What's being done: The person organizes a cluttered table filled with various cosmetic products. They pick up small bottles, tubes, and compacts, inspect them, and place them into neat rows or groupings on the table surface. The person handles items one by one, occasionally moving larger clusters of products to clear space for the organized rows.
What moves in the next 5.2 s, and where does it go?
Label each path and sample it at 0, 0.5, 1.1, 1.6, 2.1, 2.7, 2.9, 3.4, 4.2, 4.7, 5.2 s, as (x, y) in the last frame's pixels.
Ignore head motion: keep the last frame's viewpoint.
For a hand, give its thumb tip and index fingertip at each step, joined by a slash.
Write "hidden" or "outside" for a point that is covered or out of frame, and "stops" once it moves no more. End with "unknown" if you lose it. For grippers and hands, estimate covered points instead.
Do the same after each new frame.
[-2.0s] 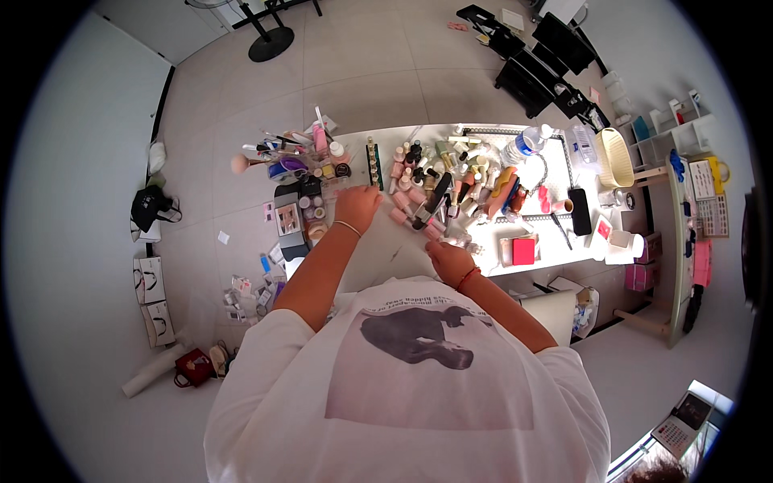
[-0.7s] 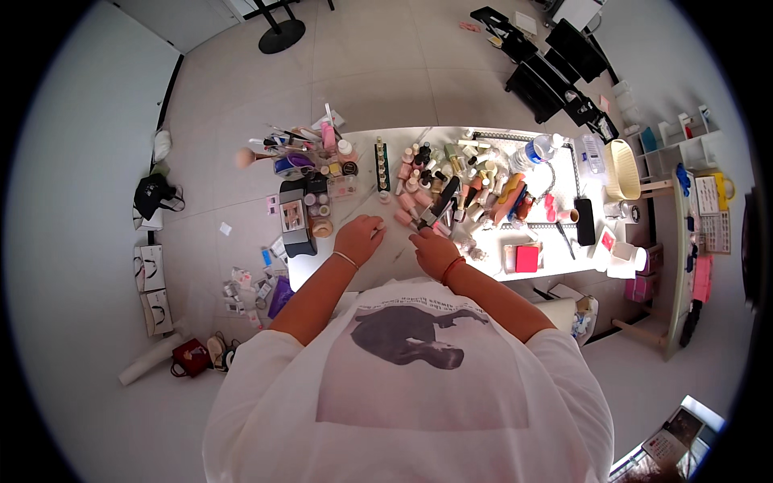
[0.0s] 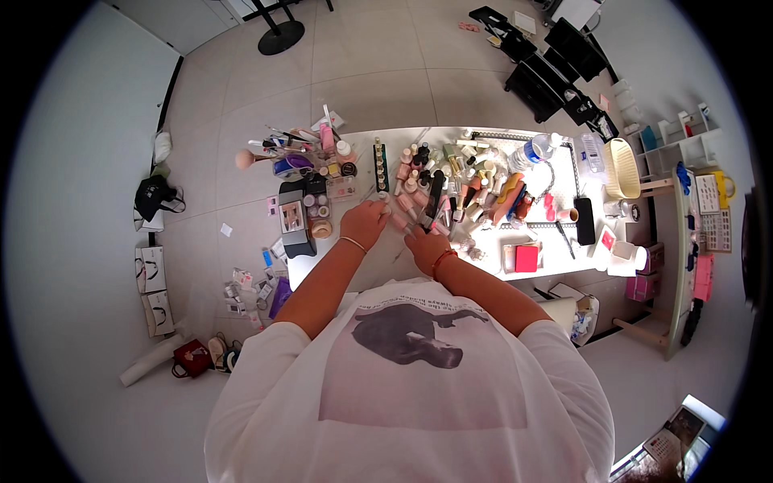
black nail file: (435, 193) (435, 193) (435, 193) (435, 193) (435, 193) (421, 210) (421, 210) (430, 225) (433, 376) (411, 381) (397, 320)
small clear and silver nail tool: (425, 221) (425, 221) (425, 221) (425, 221) (425, 221) (425, 221) (425, 221) (416, 241) (383, 263) (375, 256) (344, 221)
pink nail polish bottle: (401, 225) (397, 236) (384, 229) (386, 220) stops
left hand: (386, 216)/(384, 204) (399, 245)/(396, 229) (388, 236)/(383, 232) (388, 228)/(386, 218) (382, 230)/(384, 216) (381, 249)/(381, 239) (385, 256)/(386, 248) (411, 248)/(412, 236) (369, 256)/(362, 258) (352, 245)/(359, 256) (334, 239)/(342, 241)
right hand: (419, 250)/(413, 243) (411, 245)/(405, 239) (425, 242)/(423, 236) (439, 243)/(437, 236) (438, 244)/(434, 238) (423, 200)/(434, 199) (427, 193)/(435, 198) (437, 216)/(440, 215) outside outside (509, 448)/(497, 478)

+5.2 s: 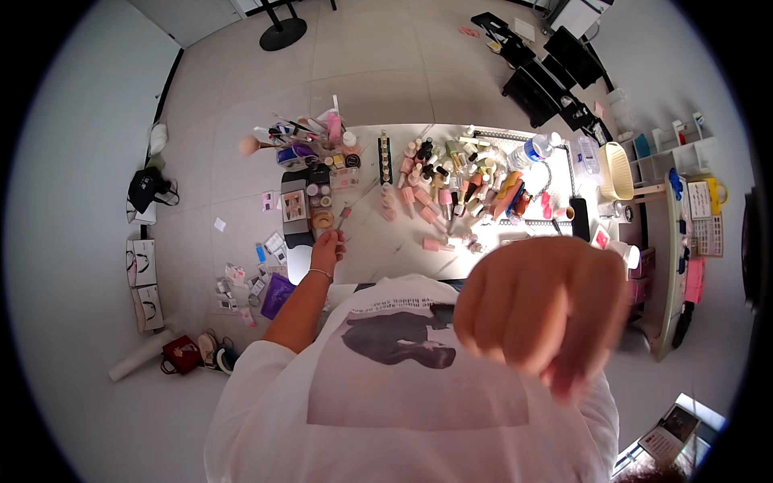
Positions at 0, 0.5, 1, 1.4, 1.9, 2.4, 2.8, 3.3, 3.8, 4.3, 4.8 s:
black nail file: (418, 268) (406, 240) (399, 246) (344, 233) stops
pink nail polish bottle: (429, 215) (429, 215) (429, 215) (429, 215) (431, 215) (422, 222) (400, 242) (390, 232) stops
left hand: (334, 231)/(341, 234) (347, 249)/(341, 245) (381, 261)/(383, 254) (327, 260)/(330, 233) (338, 260)/(331, 233) (390, 253)/(391, 235) (399, 249)/(394, 242) (391, 236)/(386, 231) (379, 231)/(374, 224) (409, 154)/(409, 147) (396, 149)/(396, 145)
right hand: (557, 395)/(559, 419) (410, 243)/(409, 235) (410, 248)/(407, 242) (444, 237)/(445, 232) (440, 231)/(444, 228) (421, 227)/(426, 228) (403, 244)/(406, 238) (439, 245)/(440, 240) (437, 231)/(437, 225) (420, 195)/(411, 178) (416, 197)/(407, 179)

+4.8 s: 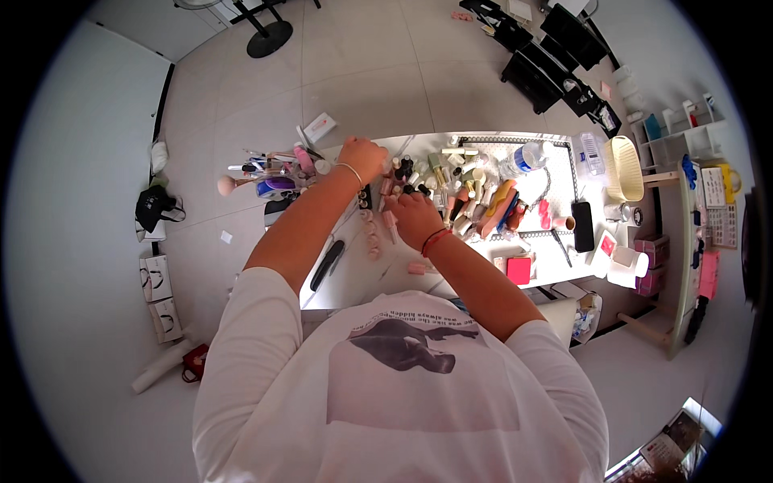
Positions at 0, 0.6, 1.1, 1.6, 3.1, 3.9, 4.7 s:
left hand: (376, 166)/(376, 162) (367, 159)/(366, 156) (365, 160)/(365, 155) (383, 201)/(389, 193) (311, 264)/(298, 258) (317, 260)/(307, 255) (323, 261)/(313, 256)
right hand: (400, 218)/(390, 200) (401, 219)/(388, 201) (403, 219)/(388, 203) (407, 216)/(392, 205) (389, 202)/(390, 204) (394, 174)/(391, 169) (386, 167)/(380, 162)

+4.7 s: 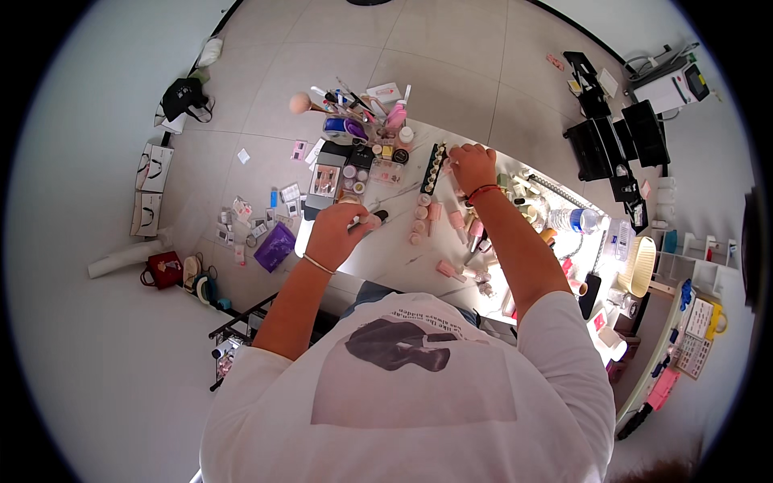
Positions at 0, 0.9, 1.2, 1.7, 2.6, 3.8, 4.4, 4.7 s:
pink nail polish bottle: (365, 221) (445, 220) (467, 195) (448, 178) stops
pink nail polish bottle: (434, 213) (434, 213) (434, 213) (434, 213) (434, 213) (446, 190) stops
left hand: (372, 225)/(364, 216) (438, 225)/(438, 213) (420, 227)/(420, 219) (415, 247)/(417, 244) (413, 249)/(416, 245) (409, 169)/(414, 172) (417, 159)/(426, 169) (415, 157)/(426, 167)
right hand: (456, 165)/(454, 157) (438, 226)/(442, 215) (458, 197)/(466, 198) (455, 179)/(453, 173) (448, 185)/(452, 179) (450, 200)/(456, 201) (443, 189)/(450, 191) (447, 181)/(452, 184)

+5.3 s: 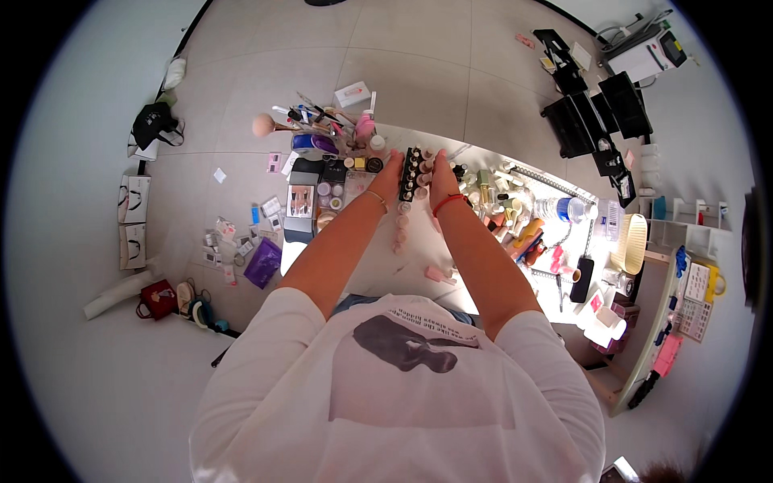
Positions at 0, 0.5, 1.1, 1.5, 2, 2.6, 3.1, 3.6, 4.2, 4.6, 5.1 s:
pink nail polish bottle: (438, 224) (438, 224) (438, 224) (438, 224) (438, 224) (440, 225) (438, 221) (444, 228) (433, 208) (425, 205) (421, 205)
pink nail polish bottle: (435, 273) (435, 273) (435, 273) (435, 273) (435, 273) (435, 273) (440, 273) (423, 275) (397, 273) stops
left hand: (399, 150)/(417, 155) (397, 147)/(419, 152) (397, 138)/(411, 142) (398, 135)/(415, 145) (400, 136)/(415, 145) (398, 246)/(404, 238) (436, 286)/(440, 276) (418, 282)/(417, 279) (395, 280)/(397, 275) (399, 280)/(400, 273) (401, 282)/(402, 275)
right hand: (440, 149)/(427, 157) (438, 150)/(427, 159) (441, 147)/(425, 154) (438, 147)/(423, 156) (438, 147)/(421, 154) (446, 246)/(456, 243) (447, 237)/(456, 231) (442, 233)/(447, 228) (437, 211)/(441, 203) (428, 207)/(432, 198) (422, 205)/(423, 194)

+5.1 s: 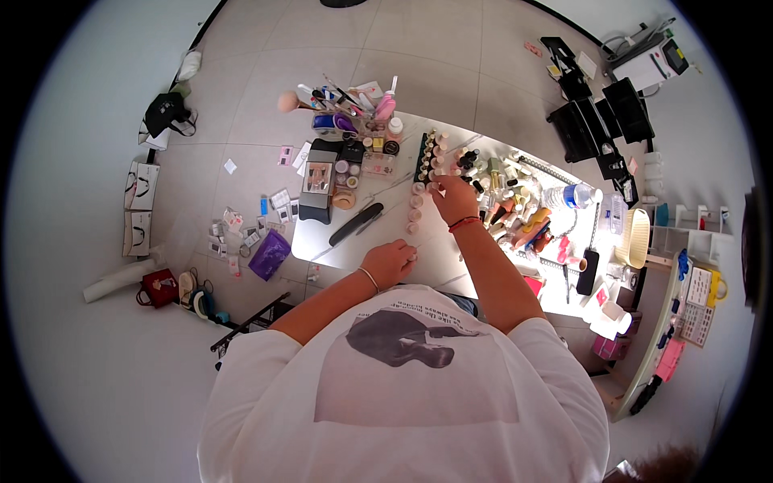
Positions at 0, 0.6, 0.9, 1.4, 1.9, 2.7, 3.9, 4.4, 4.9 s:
pink nail polish bottle: (412, 256) (414, 256) (416, 255) (434, 202) (428, 200) stops
left hand: (412, 264)/(413, 257) (403, 266)/(405, 254) (393, 243)/(395, 232) (401, 216)/(401, 198) (408, 217)/(407, 199) (406, 216)/(403, 201) (412, 229)/(399, 218) (406, 258)/(401, 249) (452, 265)/(452, 247)
right hand: (434, 189)/(436, 179) (416, 260)/(416, 248) (420, 257)/(422, 250) (436, 206)/(438, 201) (432, 205)/(431, 198) (442, 206)/(442, 191) (510, 261)/(512, 258) (496, 266)/(500, 261) (490, 281)/(494, 274)

